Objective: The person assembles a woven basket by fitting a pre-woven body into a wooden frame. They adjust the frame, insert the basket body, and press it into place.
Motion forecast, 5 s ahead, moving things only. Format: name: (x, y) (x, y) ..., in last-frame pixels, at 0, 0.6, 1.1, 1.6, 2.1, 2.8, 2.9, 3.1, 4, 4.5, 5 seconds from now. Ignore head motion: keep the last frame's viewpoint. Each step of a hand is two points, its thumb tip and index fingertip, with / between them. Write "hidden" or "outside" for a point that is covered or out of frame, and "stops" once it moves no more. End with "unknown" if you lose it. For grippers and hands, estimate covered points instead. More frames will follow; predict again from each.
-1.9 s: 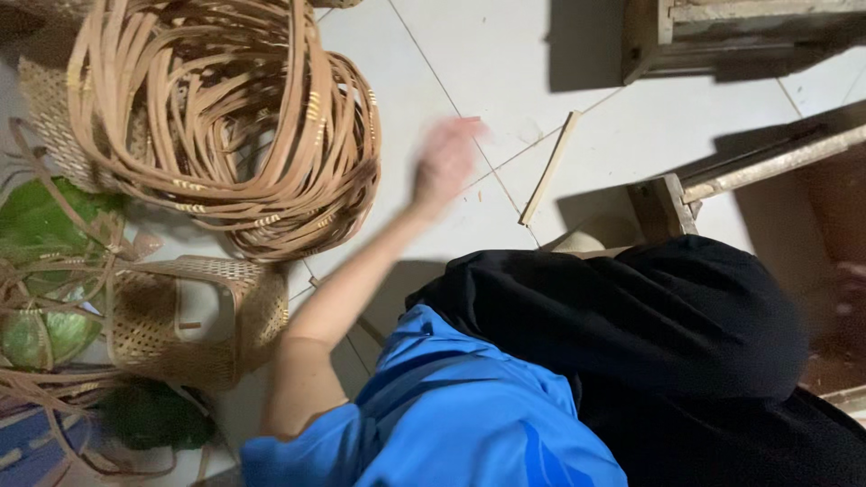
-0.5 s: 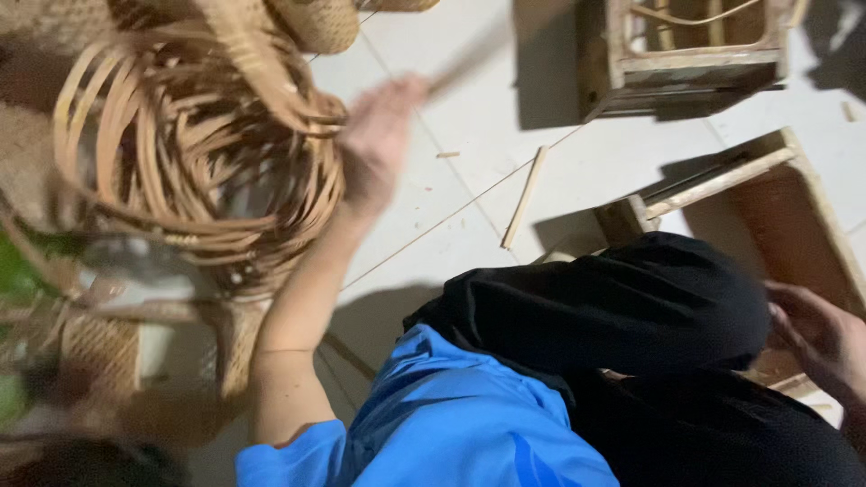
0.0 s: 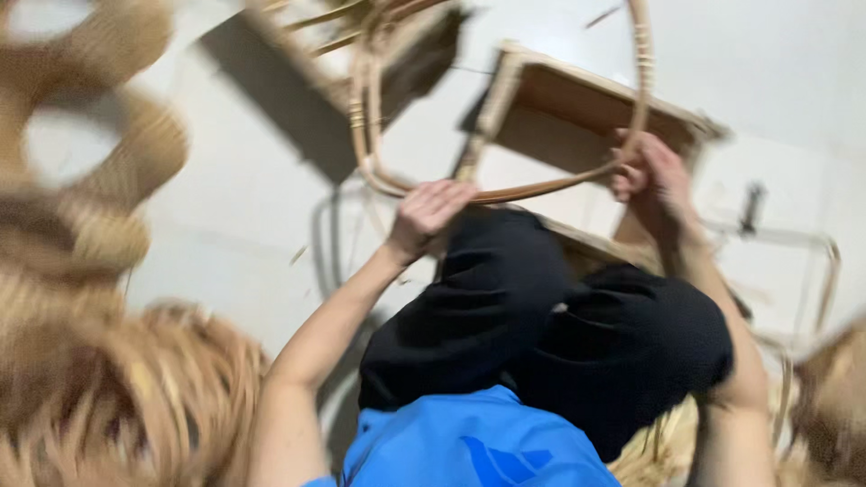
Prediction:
rounded rectangular rattan hoop: (498, 74) (630, 62) (628, 108) (598, 143) (597, 136) (587, 144) (587, 144) (592, 142) (615, 126) (601, 135) (596, 143)
rounded rectangular rattan hoop: (507, 78) (798, 281) (749, 297) stops
left hand: (457, 206)/(472, 189) (534, 181)/(561, 182) (536, 192)/(551, 195) (494, 184)/(488, 174) (488, 204)/(484, 173) (490, 204)/(481, 177) (490, 204)/(480, 177) (492, 201)/(483, 176) (508, 175)/(498, 163) (494, 204)/(488, 169) (491, 207)/(486, 172)
right hand: (645, 141)/(619, 138) (763, 359)/(754, 344) (691, 223)/(707, 211) (659, 222)/(691, 207) (660, 207)/(688, 185) (644, 223)/(679, 196) (643, 224)/(678, 196) (648, 223)/(684, 195) (686, 211)/(724, 187) (660, 221)/(693, 199) (553, 219)/(558, 216)

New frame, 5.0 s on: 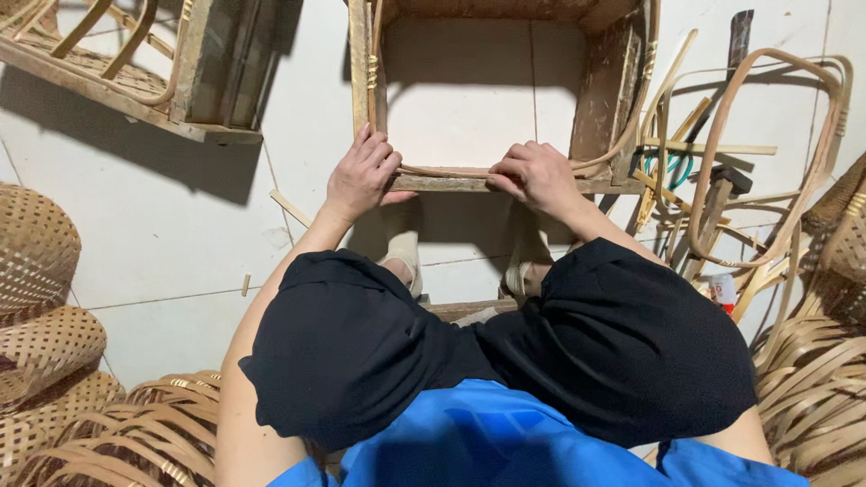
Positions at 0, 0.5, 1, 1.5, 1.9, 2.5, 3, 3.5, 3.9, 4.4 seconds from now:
rounded rectangular rattan hoop: (511, 65) (511, 65) (495, 73) (500, 76) (499, 76) (500, 71) (492, 75) (494, 91) (500, 94) (492, 98)
left hand: (417, 195)/(393, 158) (416, 194)/(392, 161) (418, 195)/(392, 164) (421, 195)/(391, 168) (419, 194)/(391, 165) (424, 200)/(397, 175) (420, 202)/(394, 180) (353, 73)/(337, 69) (362, 68)/(344, 70) (483, 22)/(485, 3)
right hand: (490, 183)/(498, 172) (605, 125)/(659, 91) (607, 146)/(632, 102) (591, 166)/(602, 127) (590, 182)/(587, 164) (574, 198)/(583, 158) outside outside (497, 25)/(496, 20) (508, 15)/outside

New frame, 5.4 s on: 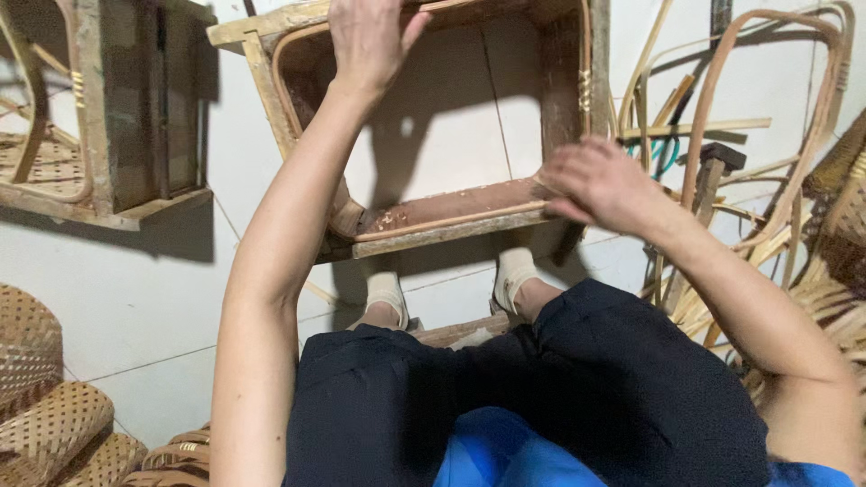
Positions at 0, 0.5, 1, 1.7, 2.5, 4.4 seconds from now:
rounded rectangular rattan hoop: (440, 115) (433, 118) (431, 118) (442, 111) (432, 123) (413, 65)
open wooden box frame: (436, 115) (436, 115) (436, 115) (436, 115) (436, 115) (363, 11)
right hand: (553, 193)/(547, 167) (575, 199)/(548, 187) (572, 172)/(585, 166) (557, 199)/(540, 179) (602, 78)/(596, 76) outside

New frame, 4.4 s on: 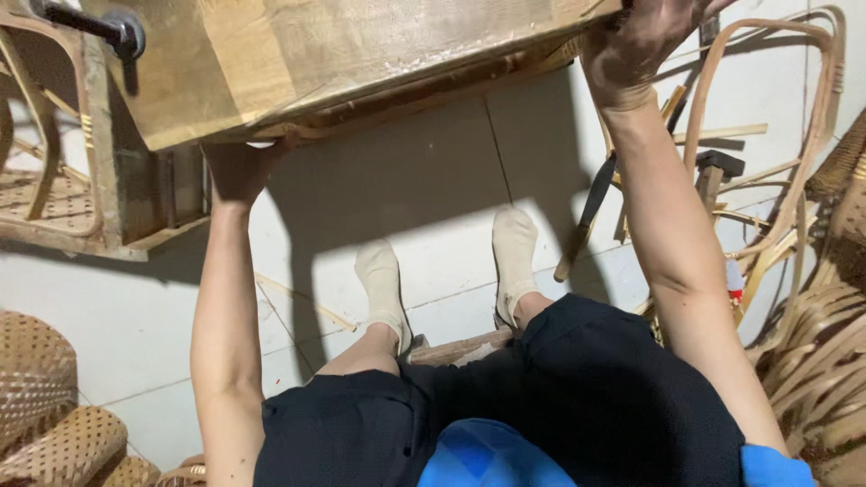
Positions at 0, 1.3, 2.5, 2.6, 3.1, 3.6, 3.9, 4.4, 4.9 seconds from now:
rounded rectangular rattan hoop: (419, 101) hidden (420, 119) (421, 121) (426, 123) (421, 138) stops
open wooden box frame: (372, 47) (436, 127) (416, 105) (414, 113) (414, 124) (421, 135) (422, 139) (421, 150) (416, 161)
small wooden block: hidden hidden (561, 238) (561, 238) (561, 238) (557, 240) (563, 267) (656, 319) (580, 271)
left hand: (301, 135)/(275, 110) (294, 191)/(277, 171) (278, 186)/(290, 186) (282, 188)/(295, 187) (307, 172)/(262, 121) (454, 224)/(465, 206) (449, 228)/(464, 203) (466, 255)/(474, 226) (548, 266)/(567, 253)
right hand: (601, 1)/outside (680, 179)/(647, 144) (600, 182)/(592, 169) (596, 183)/(586, 173) (577, 199)/(578, 187) (550, 257)/(571, 241) (566, 292)/(582, 281) (600, 252)/(616, 239) (554, 194)/(562, 185)

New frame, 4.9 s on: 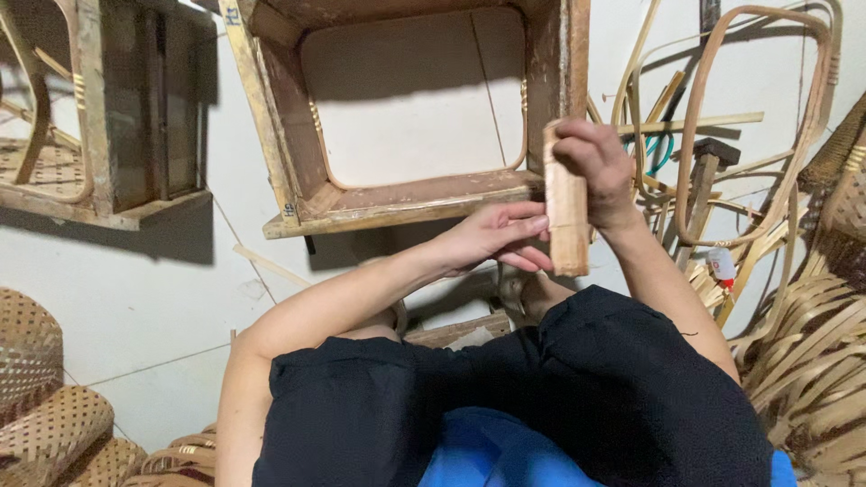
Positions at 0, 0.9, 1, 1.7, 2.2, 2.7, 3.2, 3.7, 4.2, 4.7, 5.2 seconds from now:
rounded rectangular rattan hoop: (754, 124) (754, 124) (754, 124) (754, 124) (754, 124) (775, 120) (463, 54) (439, 59) (442, 72) (431, 79) (428, 77)
small wooden block: (567, 200) (528, 178) (518, 178) (529, 191) (533, 195) (535, 169) stops
left hand: (538, 223)/(556, 215) (482, 200)/(482, 196) (484, 207)/(484, 203) (532, 207)/(525, 192) (501, 241)/(533, 198) (436, 208)/(447, 172) (334, 197)/(323, 168) (355, 223)/(332, 175) (356, 213)/(336, 179) (359, 219)/(332, 193) (359, 218)/(332, 195)
right hand: (543, 154)/(551, 141) (547, 216)/(544, 191) (540, 215)/(533, 191) (544, 220)/(535, 182) (589, 197)/(602, 160) (696, 151)/(699, 145) (479, 194)/(464, 182) (454, 185)/(441, 178) (452, 186)/(442, 176) (475, 158)/(464, 142) (566, 143)/(592, 77)

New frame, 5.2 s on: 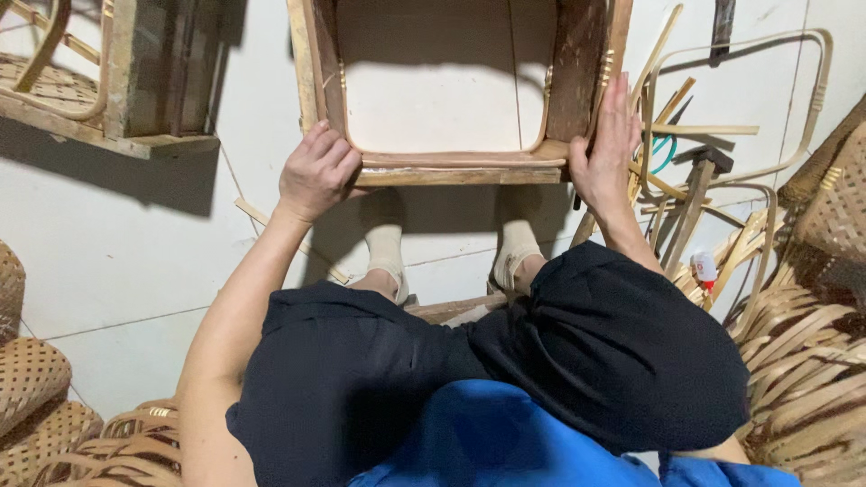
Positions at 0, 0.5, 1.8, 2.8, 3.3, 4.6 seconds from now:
rounded rectangular rattan hoop: (467, 47) (468, 60) (464, 77) (465, 74) (468, 73) (457, 87)
left hand: (373, 183)/(350, 155) (377, 198)/(352, 170) (383, 218)/(358, 195) (306, 60)/(285, 60) (309, 52)/(279, 55) outside
right hand: (582, 138)/(617, 75) (581, 142)/(618, 90) outside outside (419, 1)/outside (593, 4)/(578, 17)

